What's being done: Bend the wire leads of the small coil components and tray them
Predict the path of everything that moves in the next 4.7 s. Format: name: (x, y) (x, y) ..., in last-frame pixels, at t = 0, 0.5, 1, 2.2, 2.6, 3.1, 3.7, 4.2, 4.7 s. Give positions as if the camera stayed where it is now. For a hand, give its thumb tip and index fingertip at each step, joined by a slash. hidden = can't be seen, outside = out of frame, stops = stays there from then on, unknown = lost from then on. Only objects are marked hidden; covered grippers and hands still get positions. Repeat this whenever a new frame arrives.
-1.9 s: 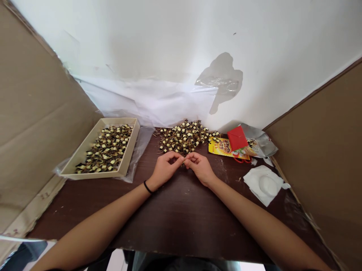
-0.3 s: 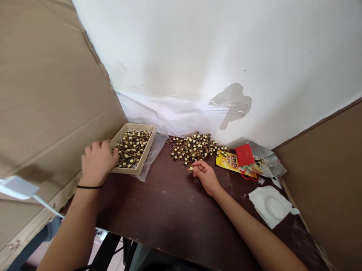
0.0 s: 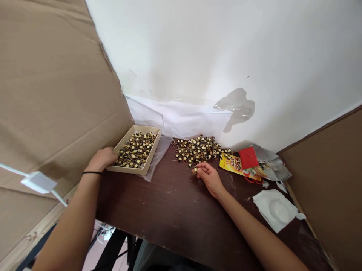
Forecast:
beige rectangular tray of coil components: (136, 150) (136, 144) (182, 189) (198, 200) stops
small yellow and black coil with wire leads: (195, 171) (201, 165) (240, 150) (222, 172) (219, 174) (217, 174) (221, 177) (204, 177) (207, 181)
left hand: (116, 155)/(114, 155) (110, 145)/(112, 146) (164, 166)/(166, 166) (203, 184)/(210, 181) (202, 186)/(204, 188) (201, 192)/(200, 191) (204, 173)/(204, 171) (204, 177)/(203, 170) (208, 184)/(206, 178)
right hand: (197, 168)/(197, 167) (204, 164)/(203, 163) (245, 147)/(242, 149) (221, 173)/(222, 168) (219, 175)/(219, 170) (217, 176)/(217, 170) (223, 174)/(220, 169) (207, 186)/(207, 176) (208, 185)/(206, 178)

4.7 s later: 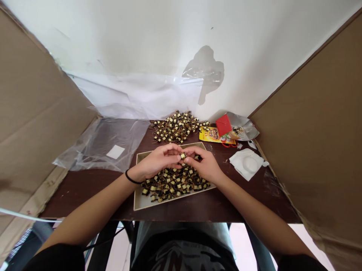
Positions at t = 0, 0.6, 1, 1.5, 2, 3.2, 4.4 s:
small yellow and black coil with wire leads: (183, 156) (183, 158) (186, 157) (198, 144) (188, 155) (183, 160) (183, 161)
left hand: (184, 158)/(183, 153) (184, 157)/(180, 160) (182, 158)/(181, 162) (164, 153)/(166, 156) (163, 162)/(161, 165) (184, 159)/(185, 163) (184, 159)/(185, 162)
right hand: (184, 159)/(182, 153) (184, 160)/(181, 156) (186, 157)/(185, 155) (200, 142)/(199, 142) (190, 155)/(186, 151) (183, 164)/(181, 159) (184, 164)/(181, 159)

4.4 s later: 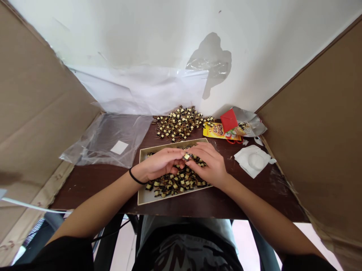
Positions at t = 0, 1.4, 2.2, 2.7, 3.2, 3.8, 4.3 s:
right hand: (188, 160)/(184, 155) (188, 165)/(189, 164) (187, 163)/(190, 161) (196, 153)/(191, 152) (190, 157)/(190, 155) stops

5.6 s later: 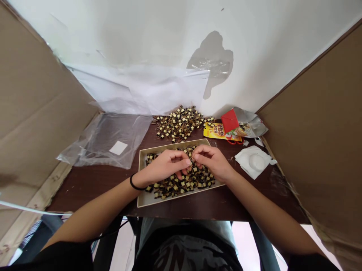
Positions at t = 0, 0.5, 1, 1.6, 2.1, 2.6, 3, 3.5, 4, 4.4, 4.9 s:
small yellow and black coil with wire leads: (192, 160) (190, 159) (191, 159) (191, 159) (188, 158) (184, 150) (179, 145) stops
left hand: (193, 162)/(189, 168) (193, 161)/(191, 165) (193, 161)/(188, 167) (193, 163)/(190, 165) (193, 158)/(186, 164) (183, 147)/(187, 152) (178, 145)/(183, 147) (179, 146)/(181, 149) (179, 147)/(181, 148) (178, 148)/(182, 148) (181, 149)/(185, 149)
right hand: (192, 157)/(194, 158) (191, 156)/(193, 159) (191, 152)/(187, 156) (192, 155)/(194, 158) (186, 170)/(189, 155) (184, 153)/(181, 146) (180, 148)/(178, 141) (181, 149)/(180, 145) (181, 150)/(178, 146) (180, 150)/(177, 146) (180, 151)/(180, 143)

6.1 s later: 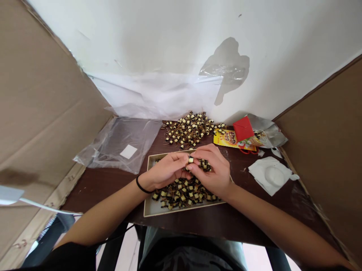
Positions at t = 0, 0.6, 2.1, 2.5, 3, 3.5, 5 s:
left hand: (191, 159)/(196, 164) (191, 163)/(196, 171) (196, 162)/(187, 172) (194, 159)/(190, 167) (193, 158)/(188, 166) (195, 160)/(193, 163) (189, 156)/(192, 162)
right hand: (190, 162)/(189, 159) (189, 166)/(189, 164) (195, 157)/(192, 156) (195, 156)/(195, 157) (195, 153)/(197, 159) (196, 155)/(199, 161) (191, 165)/(193, 157)

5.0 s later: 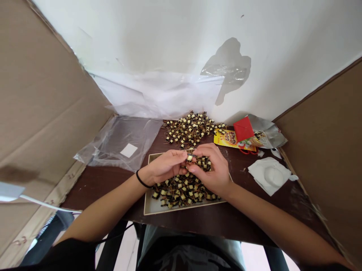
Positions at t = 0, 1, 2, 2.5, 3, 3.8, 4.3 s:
right hand: (191, 164)/(194, 156) (195, 150)/(197, 155) (195, 152)/(195, 153) (192, 153)/(195, 157) (195, 154)/(194, 157) (194, 152)/(197, 159) (186, 163)/(190, 154)

